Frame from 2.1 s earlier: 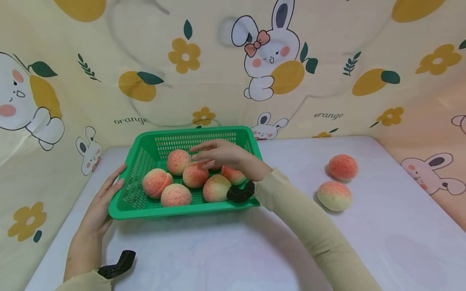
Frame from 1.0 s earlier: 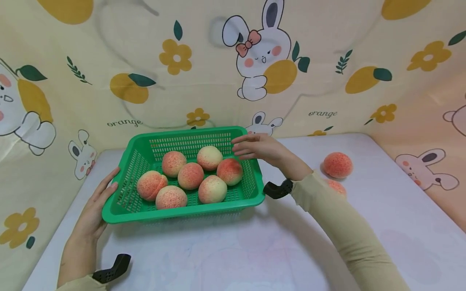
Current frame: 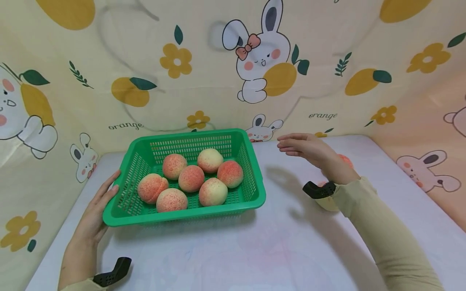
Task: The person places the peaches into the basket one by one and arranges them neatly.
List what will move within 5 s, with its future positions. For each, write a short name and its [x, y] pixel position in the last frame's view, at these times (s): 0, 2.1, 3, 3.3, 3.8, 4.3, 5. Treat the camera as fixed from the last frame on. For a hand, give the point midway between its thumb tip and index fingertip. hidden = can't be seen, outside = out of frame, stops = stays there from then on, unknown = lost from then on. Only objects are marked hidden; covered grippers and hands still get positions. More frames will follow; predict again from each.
red-orange peach: [344, 163] [337, 167] [327, 162] [316, 155] [297, 148] [277, 147] [251, 148]
right hand: [284, 141] [339, 153] [326, 151] [316, 144] [300, 137] [280, 135] [255, 139]

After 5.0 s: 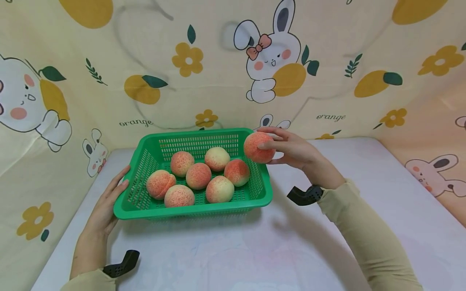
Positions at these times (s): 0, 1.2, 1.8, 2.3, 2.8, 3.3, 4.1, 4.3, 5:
red-orange peach: [259, 147] [242, 179] [241, 191] stops
pale yellow peach with pink blush: [338, 197] [338, 197] [338, 197] [338, 197] [338, 197] [338, 197] [338, 197] [338, 197] [306, 179]
right hand: [263, 138] [241, 181] [245, 184] [239, 182] [246, 171] [262, 162] [327, 171] [336, 182] [307, 170]

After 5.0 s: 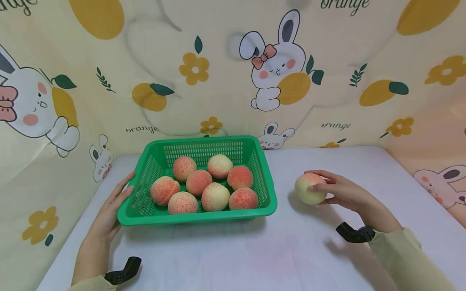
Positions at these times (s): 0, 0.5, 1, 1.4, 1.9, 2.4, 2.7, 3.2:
pale yellow peach with pink blush: [311, 188] [253, 141] [240, 149] [237, 153] [232, 154] [234, 160] stops
right hand: [312, 178] [255, 136] [237, 146] [235, 146] [235, 147] [236, 154] [240, 156] unknown

